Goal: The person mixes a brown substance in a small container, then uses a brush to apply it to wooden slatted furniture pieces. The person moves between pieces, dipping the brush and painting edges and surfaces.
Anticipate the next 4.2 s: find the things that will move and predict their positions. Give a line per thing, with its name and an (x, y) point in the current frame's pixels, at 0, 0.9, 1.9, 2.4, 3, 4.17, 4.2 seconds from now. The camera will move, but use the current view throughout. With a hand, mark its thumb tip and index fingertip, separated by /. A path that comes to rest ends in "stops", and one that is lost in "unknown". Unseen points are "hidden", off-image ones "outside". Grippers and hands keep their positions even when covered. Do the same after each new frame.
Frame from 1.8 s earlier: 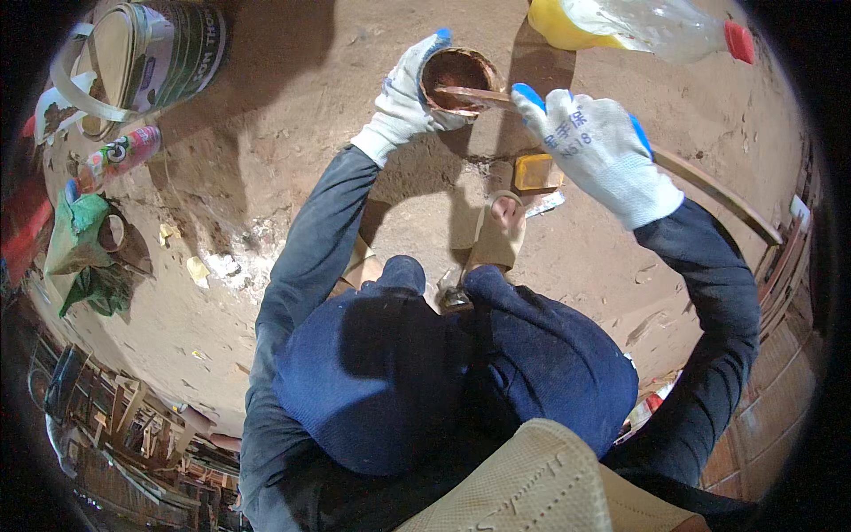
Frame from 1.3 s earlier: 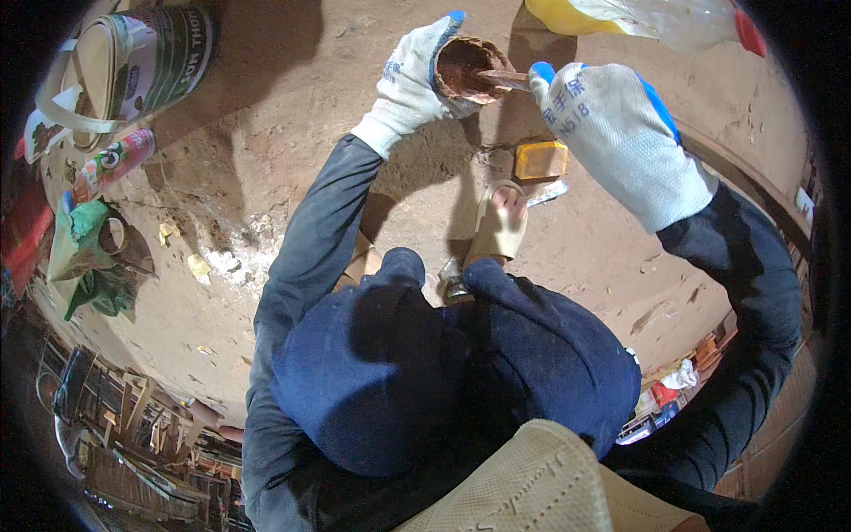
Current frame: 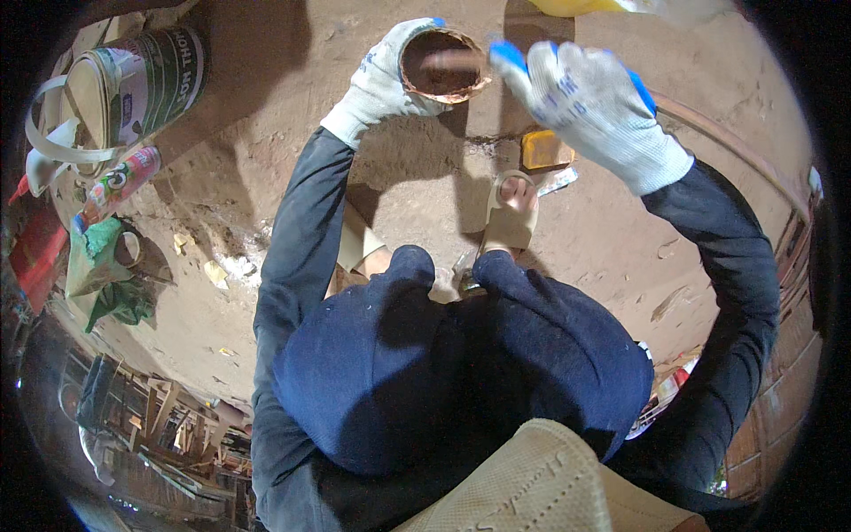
small cup of brown paste: (443, 66) (467, 81) (490, 97) (451, 76) (434, 56) (505, 71) (506, 73)
long wooden stirring stick: (669, 106) (686, 138) (709, 152) (673, 102) (648, 121) (715, 130) (724, 147)
left hand: (439, 103)/(439, 27) (466, 102)/(446, 31) (484, 113)/(488, 54) (442, 96)/(449, 19) (459, 73)/(442, 31) (501, 90)/(497, 25) (503, 90)/(497, 25)
right hand: (549, 76)/(496, 46) (581, 101)/(555, 67) (575, 110)/(566, 79) (558, 90)/(528, 59) (518, 81)/(480, 51) (591, 84)/(542, 44) (592, 83)/(542, 43)

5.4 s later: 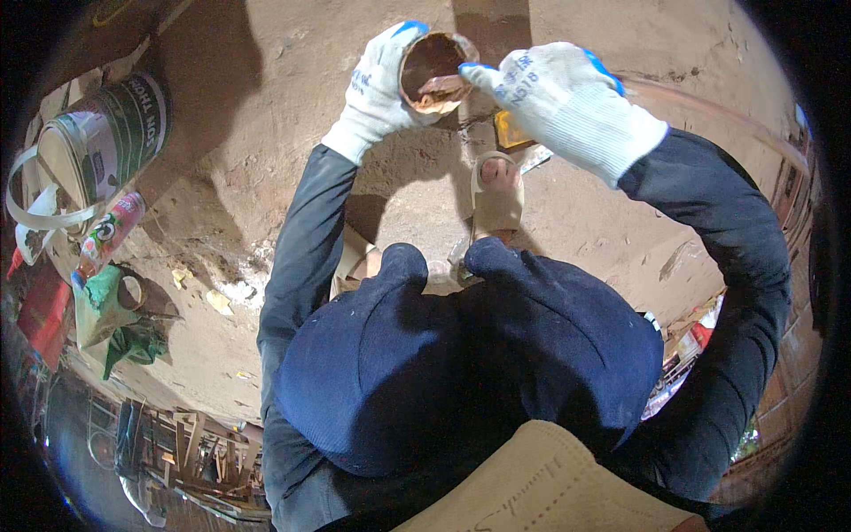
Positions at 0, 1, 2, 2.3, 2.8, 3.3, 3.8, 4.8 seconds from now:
small cup of brown paste: (437, 73) (426, 67) (474, 66) (472, 69) (452, 88) (436, 80) (443, 80) (433, 90)
long wooden stirring stick: (645, 90) (652, 90) (680, 122) (683, 108) (679, 130) (661, 83) (661, 118) (662, 74)
left hand: (442, 98)/(426, 28) (428, 109)/(422, 30) (465, 96)/(464, 34) (459, 95)/(464, 33) (455, 112)/(442, 49) (443, 112)/(431, 42) (449, 114)/(451, 46) (428, 127)/(430, 53)
right hand: (519, 93)/(470, 64) (473, 77)/(485, 64) (545, 77)/(506, 47) (548, 66)/(511, 35) (523, 92)/(497, 68) (530, 61)/(480, 31) (534, 108)/(489, 85) (503, 87)/(519, 70)

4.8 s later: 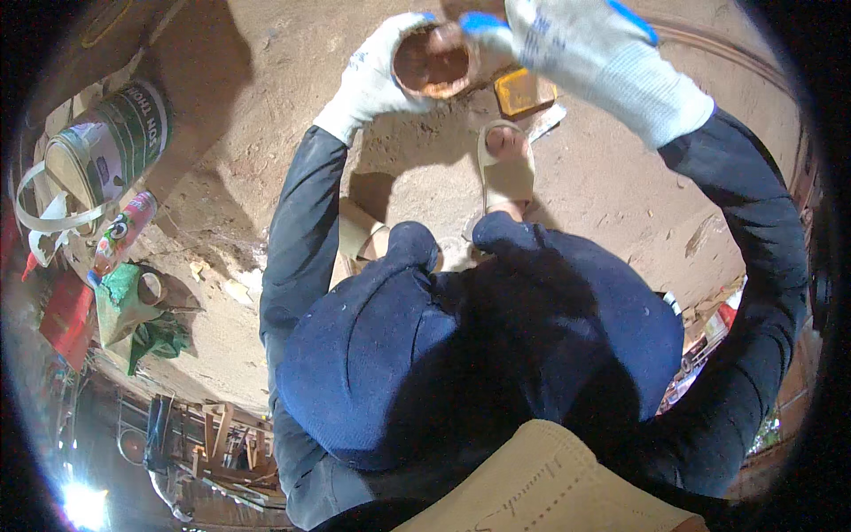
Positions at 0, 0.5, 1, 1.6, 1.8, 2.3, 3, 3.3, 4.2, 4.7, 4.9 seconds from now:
small cup of brown paste: (435, 61) (379, 38) (397, 28) (400, 18) (408, 20) (400, 15) (394, 13) stops
long wooden stirring stick: (673, 33) (630, 49) (645, 19) (660, 21) (652, 47) (630, 47) (605, 61) (618, 63) (614, 53) (615, 28) (646, 54)
left hand: (433, 99)/(428, 24) (427, 63)/(362, 8) (411, 42)/(370, 0) (428, 37)/outside (426, 27)/outside (430, 2)/outside outside (424, 8)/outside (427, 5)/outside outside (429, 15)/outside
right hand: (503, 51)/(519, 34) (466, 41)/(473, 23) outside (481, 0)/outside (488, 17)/outside (439, 6)/outside (432, 12)/(443, 7) (445, 22)/(454, 6) (471, 26)/(411, 3) (430, 7)/outside (487, 39)/(442, 16)

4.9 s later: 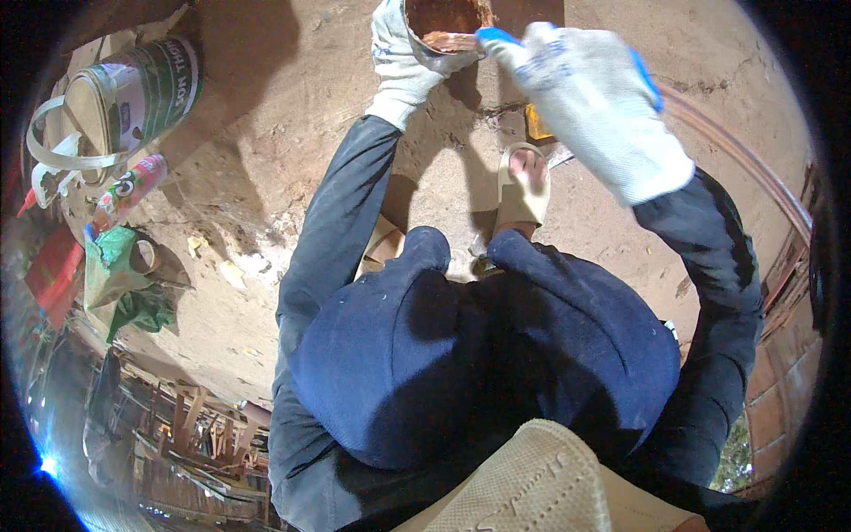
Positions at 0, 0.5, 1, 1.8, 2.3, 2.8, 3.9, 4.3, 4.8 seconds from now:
small cup of brown paste: (447, 24) (448, 24) (444, 23) (469, 14) (463, 15) (456, 21) (463, 17) (472, 16) (503, 20)
long wooden stirring stick: (677, 104) (677, 73) (703, 83) (688, 45) (689, 54) (697, 36) (690, 62) (733, 110) (746, 108)
left hand: (484, 31)/(455, 0) (481, 39)/outside (482, 31)/outside (493, 34)/outside (491, 35)/outside (473, 48)/outside (481, 42)/outside (493, 47)/outside (492, 38)/outside
right hand: (538, 65)/(502, 36) (544, 57)/(541, 39) (533, 29)/(550, 24) (537, 14)/(542, 12) (553, 24)/outside (567, 31)/(521, 10) (564, 24)/outside (605, 49)/(544, 12) (613, 46)/(570, 15)

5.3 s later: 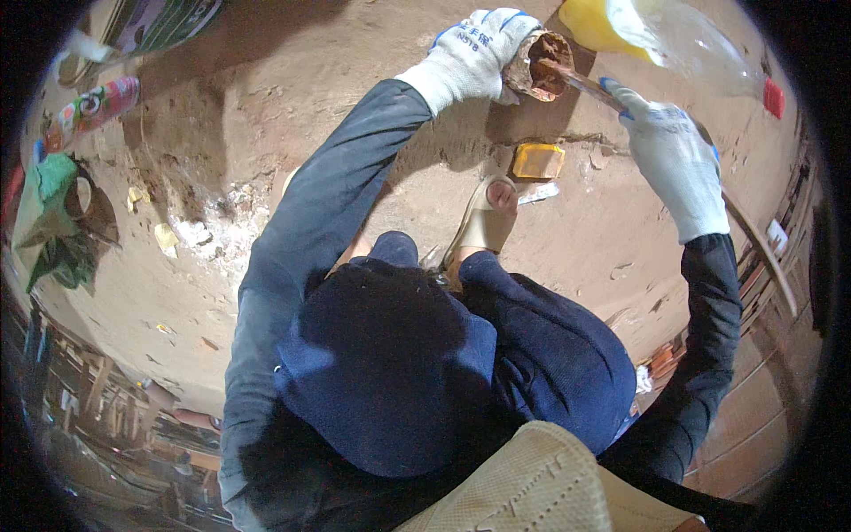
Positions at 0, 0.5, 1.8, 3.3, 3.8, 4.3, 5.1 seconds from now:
small cup of brown paste: (540, 65) (534, 59) (539, 90) hidden (456, 22) stops
long wooden stirring stick: (729, 202) (709, 209) (604, 180) hidden hidden (561, 156) (561, 156)
left hand: (523, 69)/(538, 25) (516, 89)/(528, 20) (520, 79)/(545, 51) (226, 459)/(207, 419) unknown
right hand: (634, 112)/(613, 74) (612, 121)/(599, 81) (610, 186)/(600, 201) (769, 409)/(779, 365) unknown

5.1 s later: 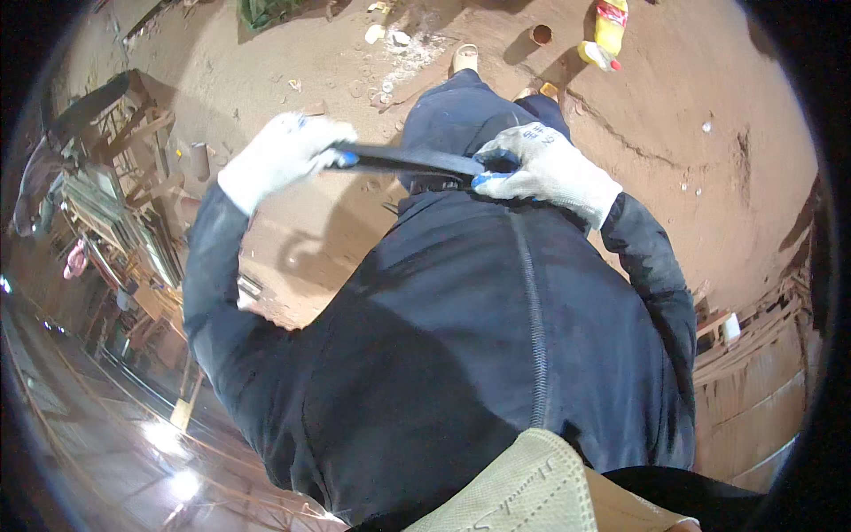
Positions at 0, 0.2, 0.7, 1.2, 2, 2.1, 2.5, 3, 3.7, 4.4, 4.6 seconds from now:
small cup of brown paste: (540, 35) (540, 35) (540, 35) (540, 35) (540, 35) (540, 35) (540, 35) (540, 35) (506, 25) (440, 24) (390, 30)
left hand: (341, 146)/(355, 130) (345, 177)/(348, 144) (366, 176)/(376, 174) (360, 178)/(368, 176) (408, 125)/(415, 104) (407, 118)/(411, 102) (378, 77)/(379, 69) (467, 58)/(467, 60) (468, 31)/(483, 35) (401, 25)/(432, 10) (348, 49)/(367, 19)
right hand: (481, 184)/(486, 158) (487, 181)/(480, 148) (526, 144)/(526, 140) (515, 261)/(515, 255) (442, 162)/(449, 135) (443, 161)/(452, 134) (483, 143)/(484, 123) (529, 53)/(554, 38) (508, 43)/(504, 24) outside (541, 0)/(537, 1)

